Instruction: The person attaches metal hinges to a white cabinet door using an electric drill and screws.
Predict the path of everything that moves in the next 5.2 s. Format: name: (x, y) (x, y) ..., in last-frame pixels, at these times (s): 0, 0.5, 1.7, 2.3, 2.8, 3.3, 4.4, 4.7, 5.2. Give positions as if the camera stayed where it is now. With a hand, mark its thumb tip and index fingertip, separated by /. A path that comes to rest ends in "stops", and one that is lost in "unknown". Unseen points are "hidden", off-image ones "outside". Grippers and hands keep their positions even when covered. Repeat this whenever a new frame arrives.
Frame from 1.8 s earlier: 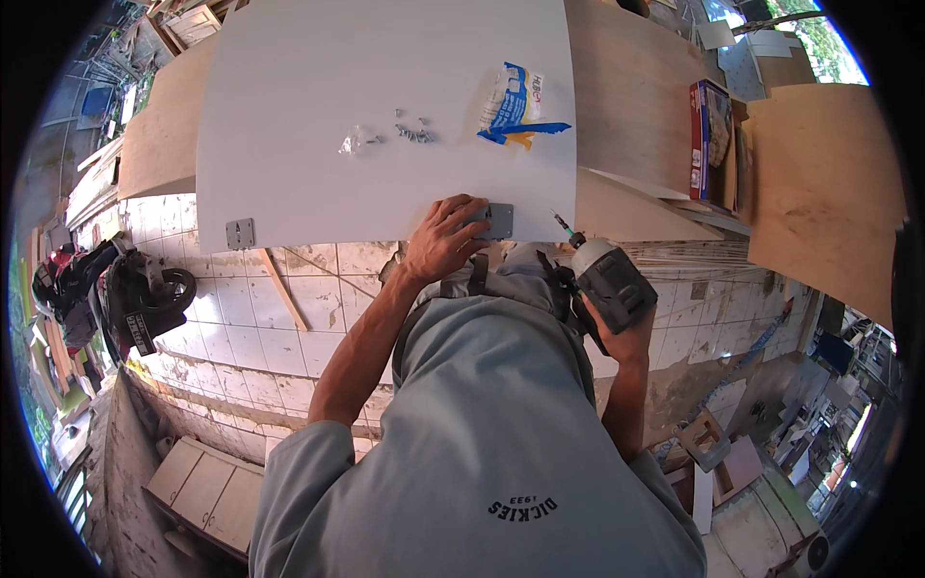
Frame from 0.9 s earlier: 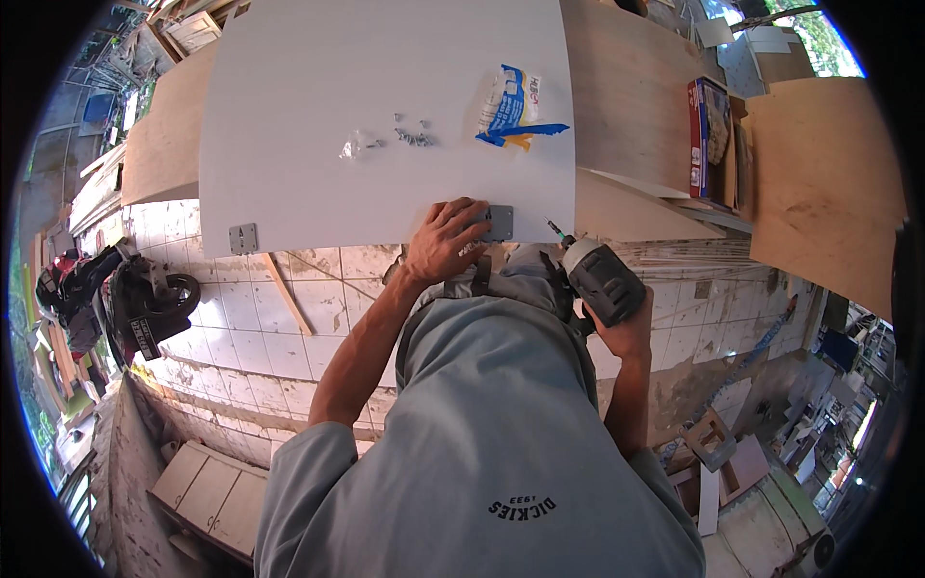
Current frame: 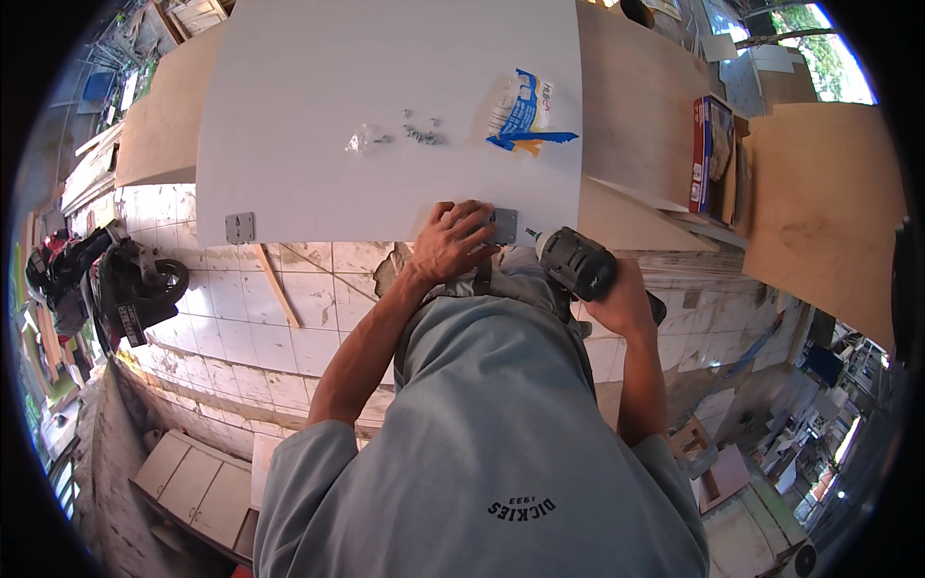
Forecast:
cordless electric drill: (580, 264) (571, 236) stops
right hand: (579, 287)/(583, 274) (570, 266)/(582, 247) (573, 266)/(585, 248) (574, 265)/(587, 247) (573, 265)/(582, 246) (575, 266)/(584, 247) (572, 261)/(578, 240) stops

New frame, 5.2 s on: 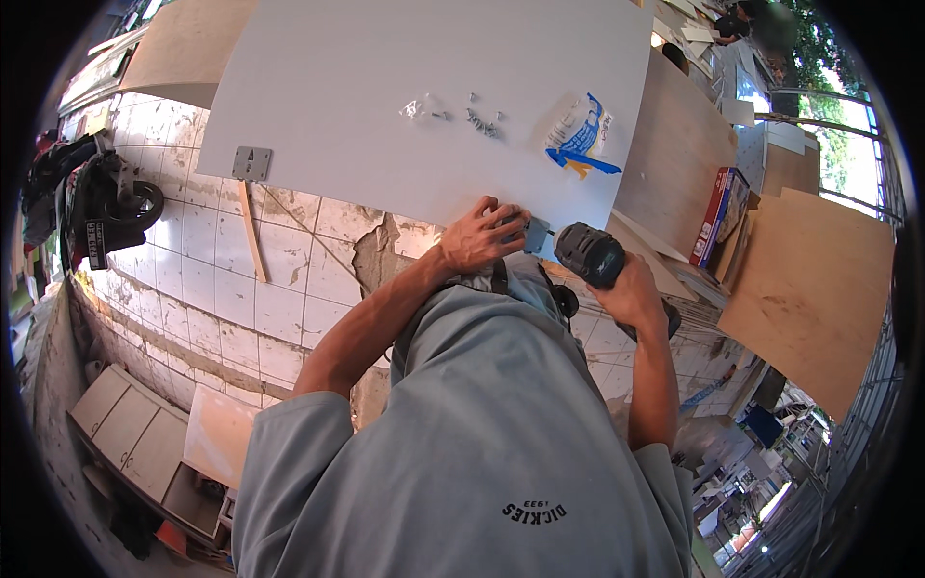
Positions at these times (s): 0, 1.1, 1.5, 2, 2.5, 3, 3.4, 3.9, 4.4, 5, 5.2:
cordless electric drill: (591, 256) (590, 252) (590, 252) (585, 250) (626, 280) (626, 329) (625, 331) (563, 330) (553, 329) (560, 322) (559, 313)
left hand: (505, 248)/(517, 237) (508, 248)/(520, 237) (507, 248)/(519, 236) (506, 244)/(517, 234) (497, 194)/(507, 181) (482, 131)/(493, 127) (473, 121)/(480, 115) (492, 262)/(499, 260) (489, 268)/(495, 269) (498, 263)/(496, 273) (498, 253)/(498, 265)
right hand: (590, 285)/(599, 265) (592, 282)/(598, 263) (586, 275)/(598, 260) (578, 274)/(591, 258) (603, 300)/(614, 283) (604, 340)/(615, 330) (604, 343)/(616, 333) (559, 357)/(566, 317) (553, 352)/(556, 315) (565, 347)/(565, 314) (567, 338)/(566, 308)

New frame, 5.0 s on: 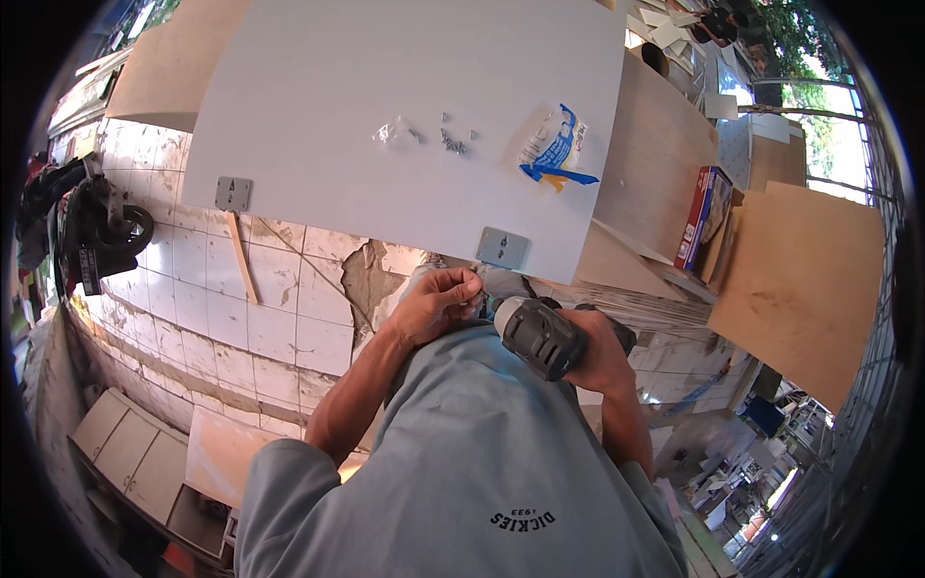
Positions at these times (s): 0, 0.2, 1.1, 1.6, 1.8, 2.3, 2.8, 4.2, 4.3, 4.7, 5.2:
cordless electric drill: (541, 337) (539, 328) (532, 292) (533, 292) (532, 288) (533, 276) (538, 274) (535, 267) (536, 269) (532, 279) (593, 320)
left hand: (476, 282)/(475, 292) (477, 271)/(477, 283) (483, 261)/(497, 261) (485, 261)/(496, 261) (483, 261)/(491, 262) (429, 235)/(441, 238) (434, 232)/(445, 237) (437, 232)/(447, 234) (437, 232)/(446, 233) (436, 232)/(445, 236) (410, 159)/(418, 143)
right hand: (547, 361)/(545, 329) (549, 352)/(546, 323) (541, 317)/(540, 298) (540, 318)/(540, 298) (539, 315)/(541, 292) (545, 301)/(548, 286) (550, 298)/(554, 283) (547, 290)/(547, 273) (547, 290)/(546, 271) (552, 293)/(544, 271) (585, 346)/(590, 329)

